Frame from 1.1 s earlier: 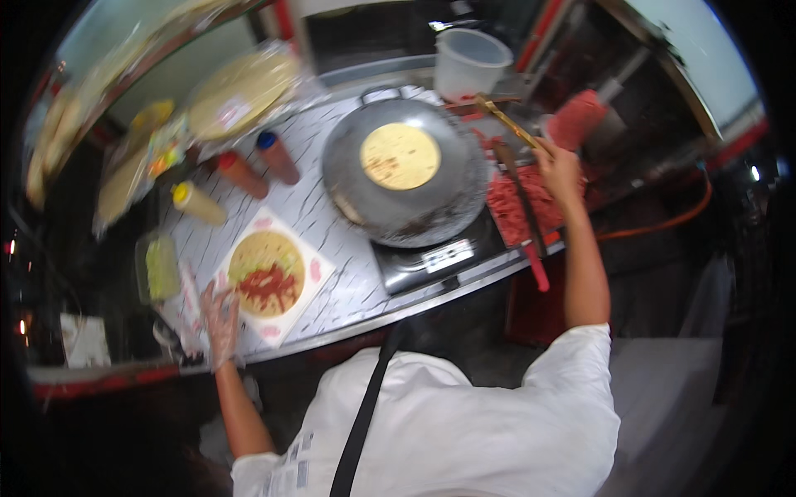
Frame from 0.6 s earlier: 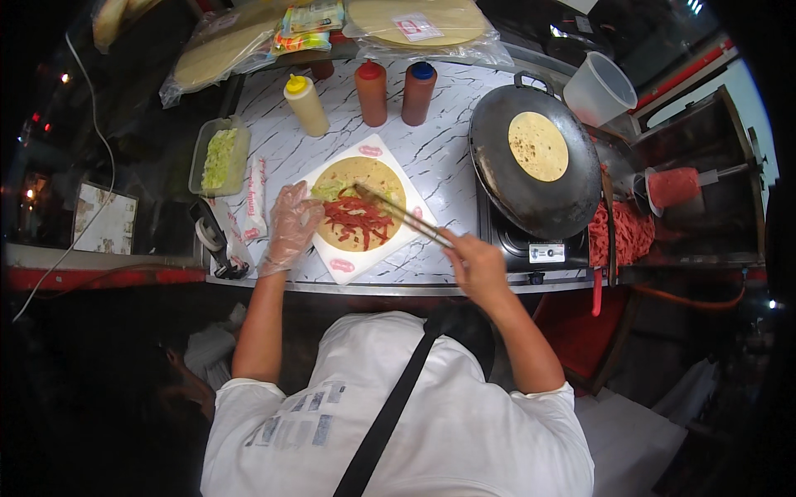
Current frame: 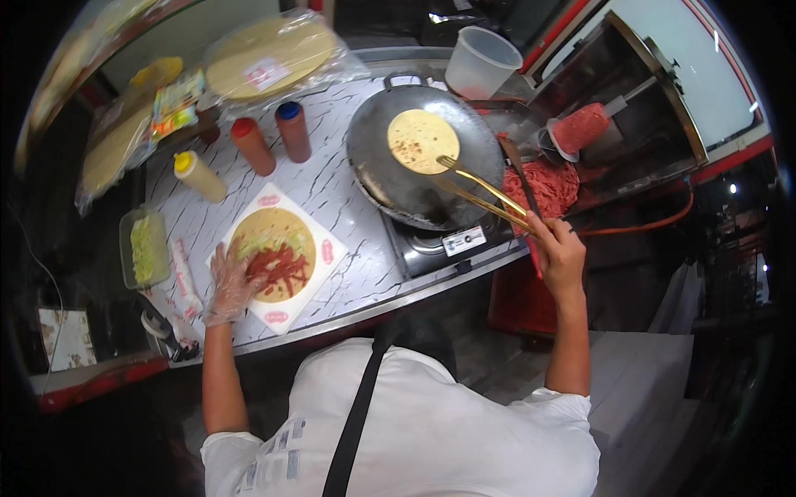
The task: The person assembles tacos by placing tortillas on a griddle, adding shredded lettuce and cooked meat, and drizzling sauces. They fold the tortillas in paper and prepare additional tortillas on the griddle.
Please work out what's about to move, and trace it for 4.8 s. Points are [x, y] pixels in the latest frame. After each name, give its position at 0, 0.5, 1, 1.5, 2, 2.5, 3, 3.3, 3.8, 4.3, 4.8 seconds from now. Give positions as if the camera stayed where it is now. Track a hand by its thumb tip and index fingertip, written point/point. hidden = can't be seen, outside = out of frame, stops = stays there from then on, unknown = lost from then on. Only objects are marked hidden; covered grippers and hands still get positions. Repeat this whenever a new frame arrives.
gold metal tongs: [488, 199] [505, 118] [548, 162] [539, 166] [540, 144] [529, 156] [539, 153] [526, 145] [511, 141] [525, 185] [514, 204]
plain toasted tortilla: [423, 142] [432, 119] [420, 145] stops
left hand: [258, 271]/[249, 250] [236, 283]/[227, 263] [236, 334]/[230, 320] [247, 319]/[239, 301] [249, 319]/[242, 305] [252, 316]/[246, 302] [251, 314]/[245, 302] [254, 305]/[250, 289] [250, 306]/[245, 292] [272, 364]/[274, 363] [264, 387]/[266, 388]
right hand: [533, 236]/[527, 212] [542, 154]/[534, 133] [560, 188]/[550, 169] [545, 183]/[539, 165] [546, 156]/[541, 142] [537, 172]/[535, 161] [546, 177]/[544, 158] [528, 167]/[531, 152] [512, 157]/[517, 149] [539, 211]/[544, 195] [396, 226]/[402, 193]

